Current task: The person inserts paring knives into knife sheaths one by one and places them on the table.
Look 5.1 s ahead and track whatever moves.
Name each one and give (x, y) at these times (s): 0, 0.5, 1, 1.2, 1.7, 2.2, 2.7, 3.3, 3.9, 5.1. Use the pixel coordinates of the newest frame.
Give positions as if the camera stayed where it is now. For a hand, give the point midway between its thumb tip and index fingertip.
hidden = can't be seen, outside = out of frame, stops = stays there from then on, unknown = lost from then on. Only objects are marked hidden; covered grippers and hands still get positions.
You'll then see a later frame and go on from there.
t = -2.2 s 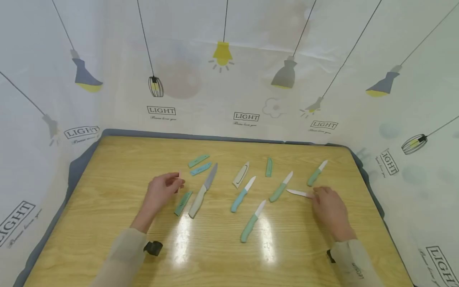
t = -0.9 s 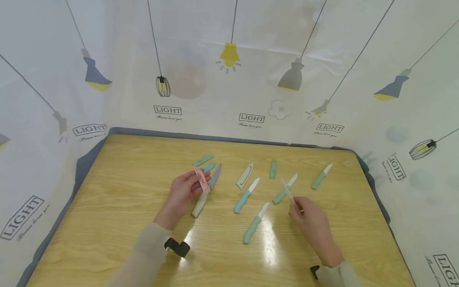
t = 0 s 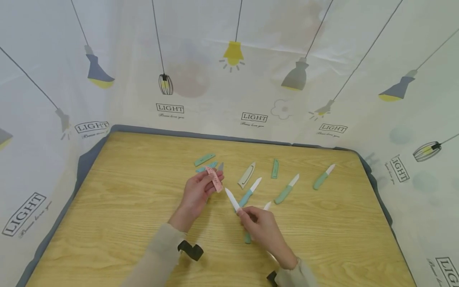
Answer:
pink-handled paring knife: (239, 210) (235, 211) (235, 210) (234, 209) (233, 205) (232, 204) (235, 204) (285, 206) (306, 207) (308, 208)
pink knife sheath: (214, 179) (217, 180) (219, 182) (221, 183) (223, 186) (225, 189) (226, 190) (279, 191) (302, 194) (305, 195)
left hand: (216, 170) (218, 171) (220, 174) (221, 175) (224, 177) (225, 181) (225, 180) (207, 172) (184, 170) (193, 184)
right hand: (238, 210) (235, 211) (234, 210) (233, 209) (232, 205) (231, 203) (236, 202) (282, 204) (303, 208) (308, 203)

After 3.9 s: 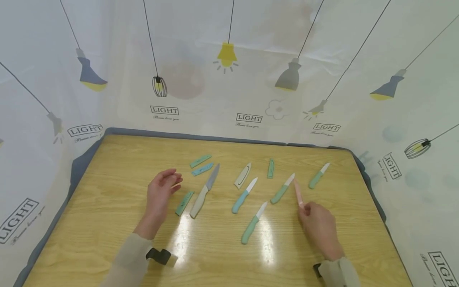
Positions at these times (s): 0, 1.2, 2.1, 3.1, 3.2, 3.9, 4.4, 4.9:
green knife sheath: (184, 203) (184, 203) (185, 198) (194, 189) (196, 190) (200, 191) stops
left hand: (180, 172) (189, 186) (190, 196) (199, 183) (199, 182) (201, 181) stops
right hand: (299, 207) (303, 202) (305, 203) (309, 203) (309, 203) (314, 194) (317, 177) (313, 180)

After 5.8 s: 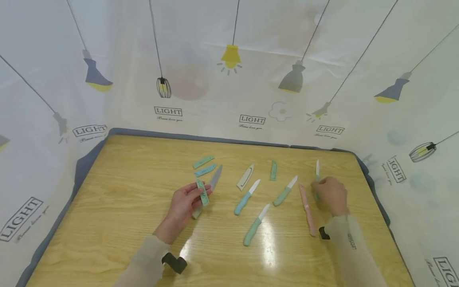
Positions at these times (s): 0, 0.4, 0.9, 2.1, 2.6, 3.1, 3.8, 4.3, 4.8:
green knife sheath: (202, 192) (203, 189) (208, 189) (213, 183) (214, 183) (216, 184) (219, 186) stops
green-handled paring knife: (318, 179) (304, 186) (277, 194) (236, 214) (234, 216) (233, 215) (231, 213) stops
left hand: (205, 183) (205, 180) (210, 180) (215, 174) (215, 174) (217, 176) (220, 179) stops
right hand: (312, 183) (298, 188) (273, 195) (235, 214) (233, 215) (232, 214) (231, 212) stops

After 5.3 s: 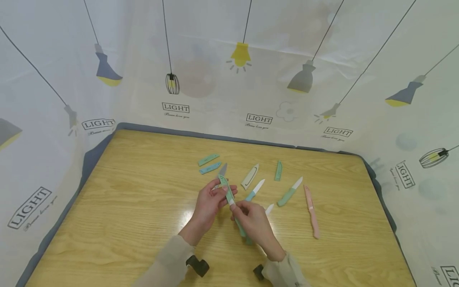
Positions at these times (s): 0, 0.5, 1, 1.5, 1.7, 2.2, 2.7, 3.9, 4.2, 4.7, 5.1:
green knife sheath: (226, 188) (225, 192) (234, 192) (279, 187) (294, 185) (313, 184) (321, 194) stops
green-handled paring knife: (234, 207) (233, 208) (243, 210) (284, 203) (298, 202) (316, 201) (324, 209) stops
left hand: (228, 181) (226, 184) (225, 183) (206, 179) (200, 178) (191, 179) (186, 179) (196, 172) (215, 173) (232, 176) (218, 157)
right hand: (232, 206) (230, 205) (242, 206) (280, 200) (294, 199) (312, 198) (321, 208) (322, 204) (322, 202) (318, 199) (314, 201)

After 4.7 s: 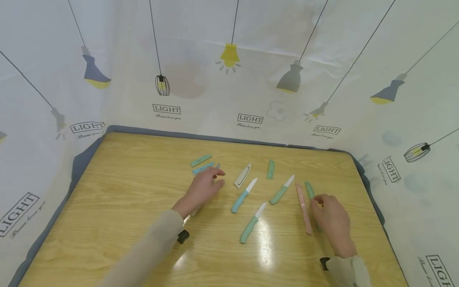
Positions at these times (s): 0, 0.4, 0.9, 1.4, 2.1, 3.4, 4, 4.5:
green knife sheath: (201, 160) (201, 160) (204, 158) (205, 158) (199, 151) (200, 171) (205, 182) (206, 185)
left hand: (225, 176) (211, 158) (204, 156) (202, 158) (200, 154) (204, 166) (209, 176) (210, 178)
right hand: (310, 197) (306, 198) (303, 198) (301, 198) (295, 197) (281, 200) (283, 195) (279, 191)

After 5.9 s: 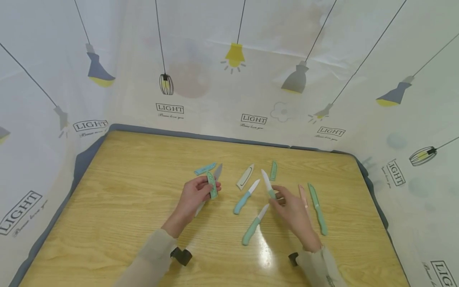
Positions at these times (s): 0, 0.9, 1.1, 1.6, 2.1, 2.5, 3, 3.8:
green knife sheath: (212, 186) (215, 185) (216, 185) (219, 184) stops
green-handled paring knife: (272, 195) (246, 208) (244, 210) (240, 213) (240, 215) stops
left hand: (216, 179) (219, 179) (220, 178) (222, 177) (222, 176) (222, 176) (222, 176) (225, 178)
right hand: (269, 192) (244, 206) (242, 207) (239, 211) stops

